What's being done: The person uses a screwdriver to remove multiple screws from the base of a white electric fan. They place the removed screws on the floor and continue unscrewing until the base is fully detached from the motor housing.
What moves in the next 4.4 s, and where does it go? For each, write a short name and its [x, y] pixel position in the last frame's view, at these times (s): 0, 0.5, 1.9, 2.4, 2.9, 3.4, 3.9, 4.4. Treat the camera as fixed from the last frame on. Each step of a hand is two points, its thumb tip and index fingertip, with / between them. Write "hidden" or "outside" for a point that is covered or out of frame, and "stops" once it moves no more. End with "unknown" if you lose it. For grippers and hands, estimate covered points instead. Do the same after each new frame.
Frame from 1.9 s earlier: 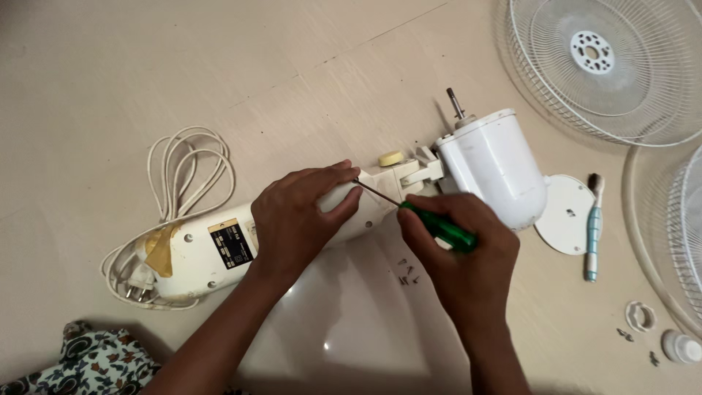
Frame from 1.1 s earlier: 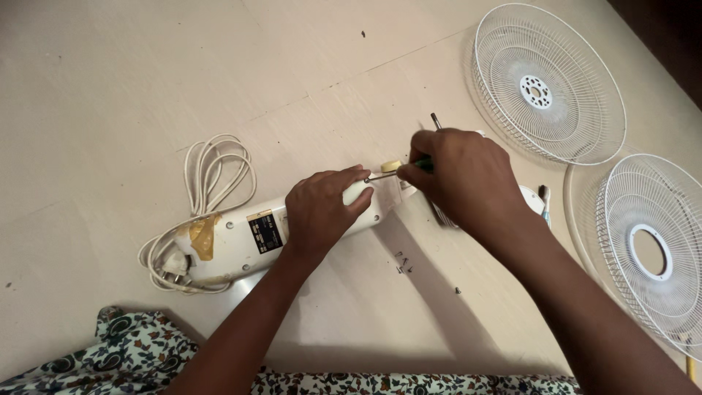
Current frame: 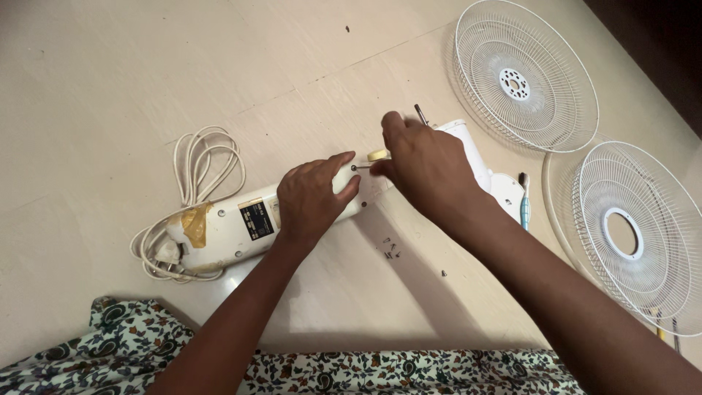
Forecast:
right hand: [377, 172]/[400, 145] [386, 156]/[401, 149] [388, 153]/[393, 144] [381, 152]/[399, 147] [380, 157]/[397, 146] [392, 157]/[401, 149] [385, 158]/[399, 142] [390, 147]/[390, 139]

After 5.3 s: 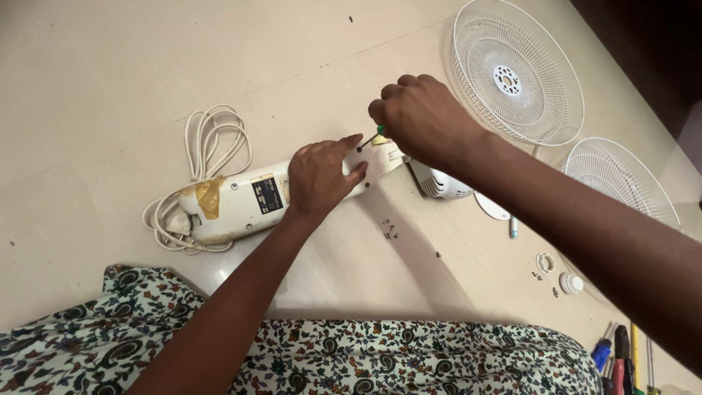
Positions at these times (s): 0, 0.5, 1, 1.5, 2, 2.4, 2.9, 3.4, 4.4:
green-handled screwdriver: [381, 131] [385, 139] [377, 136] [369, 137] [381, 135] [371, 142] [368, 146] [373, 148] [368, 152]
left hand: [363, 166]/[357, 136] [364, 166]/[353, 130] [363, 166]/[352, 129] [368, 170]/[341, 128] [371, 176]/[345, 137] [369, 178]/[344, 139] [370, 178]/[345, 139] stops
right hand: [390, 129]/[395, 122] [392, 150]/[392, 126] [384, 134]/[390, 124] [378, 131]/[373, 124] [390, 144]/[394, 114] [385, 144]/[384, 134] [383, 147]/[385, 140] [372, 152]/[389, 126] [373, 156]/[378, 145]

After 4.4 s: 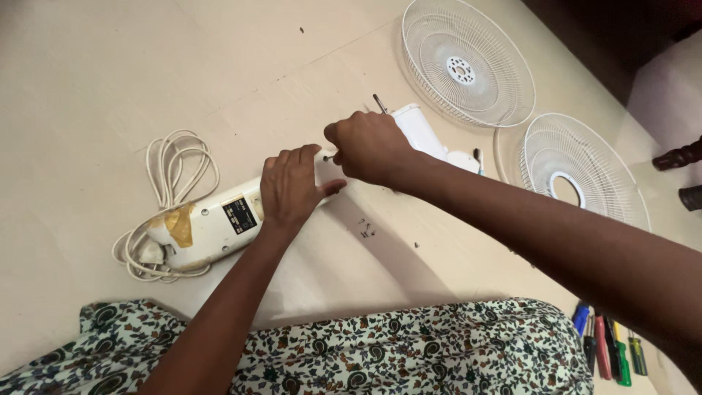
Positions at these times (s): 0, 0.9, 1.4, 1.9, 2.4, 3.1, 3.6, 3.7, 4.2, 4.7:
green-handled screwdriver: [338, 157] [399, 205] [390, 201] [376, 178] [365, 181] [360, 185] [363, 184] [370, 183] [374, 216] [373, 213]
left hand: [346, 187]/[315, 148] [330, 166]/[317, 141] [334, 195]/[337, 157] [326, 199]/[331, 154] [328, 197]/[331, 152] [330, 196]/[331, 151] [327, 198]/[330, 152] [332, 195]/[332, 150] [324, 196]/[328, 150] [324, 196]/[329, 151]
right hand: [343, 160]/[347, 149] [382, 217]/[399, 211] [366, 210]/[385, 207] [344, 182]/[369, 185] [339, 186]/[362, 187] [336, 188]/[351, 182] [338, 184]/[355, 184] [345, 181]/[365, 182] [373, 213]/[372, 219] [370, 210]/[370, 218]

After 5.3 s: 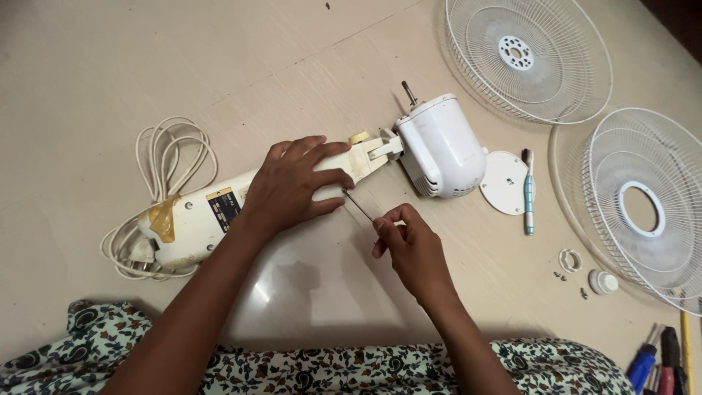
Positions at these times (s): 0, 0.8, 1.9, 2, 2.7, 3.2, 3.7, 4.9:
green-handled screwdriver: [380, 227] [382, 216] [377, 203] [371, 200] [376, 200] [377, 197] [372, 197] [373, 193]
left hand: [339, 202]/[344, 187] [340, 200]/[340, 183] [337, 202]/[340, 183] [337, 202]/[341, 181] [339, 202]/[342, 184] [340, 202]/[343, 183] [340, 200]/[344, 182] [341, 201]/[349, 171]
right hand: [380, 221]/[383, 233] [375, 224]/[383, 210] [372, 210]/[387, 194] [370, 203]/[385, 195] [381, 204]/[386, 187] [388, 202]/[390, 184] [388, 199]/[382, 192] [392, 197]/[386, 182]

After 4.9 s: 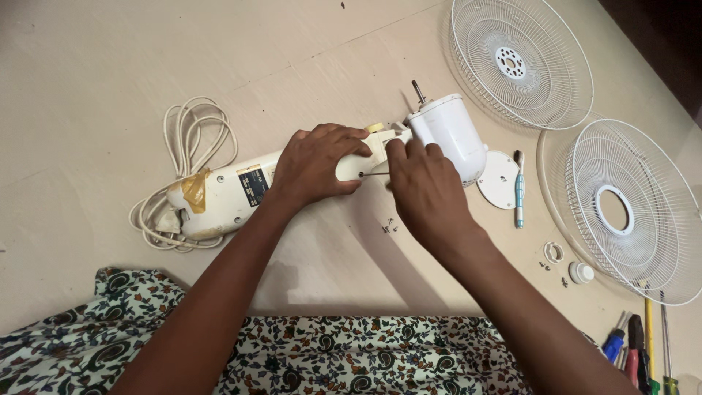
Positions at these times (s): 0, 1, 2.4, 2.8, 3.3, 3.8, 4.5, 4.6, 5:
right hand: [406, 177]/[402, 164] [400, 176]/[389, 167] [390, 184]/[404, 168] [395, 179]/[400, 175] [394, 177]/[402, 173] [395, 176]/[400, 170] [384, 178]/[398, 173] [384, 178]/[402, 177] [393, 183]/[401, 175]

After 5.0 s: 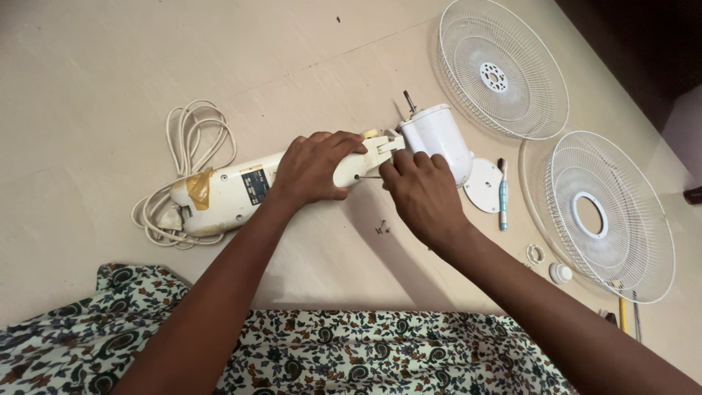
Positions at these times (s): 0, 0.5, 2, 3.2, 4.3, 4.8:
green-handled screwdriver: [384, 178] [388, 181] [389, 178] [445, 216] [442, 203] [441, 202]
left hand: [343, 194]/[361, 149] [344, 191]/[361, 139] [340, 191]/[347, 127] [372, 199]/[372, 193] [383, 228]/[379, 222] [364, 164]/[360, 157]
right hand: [385, 184]/[393, 177] [390, 183]/[395, 170] [385, 175]/[397, 172] [451, 205]/[436, 217] [451, 192]/[433, 205] [451, 193]/[434, 205]

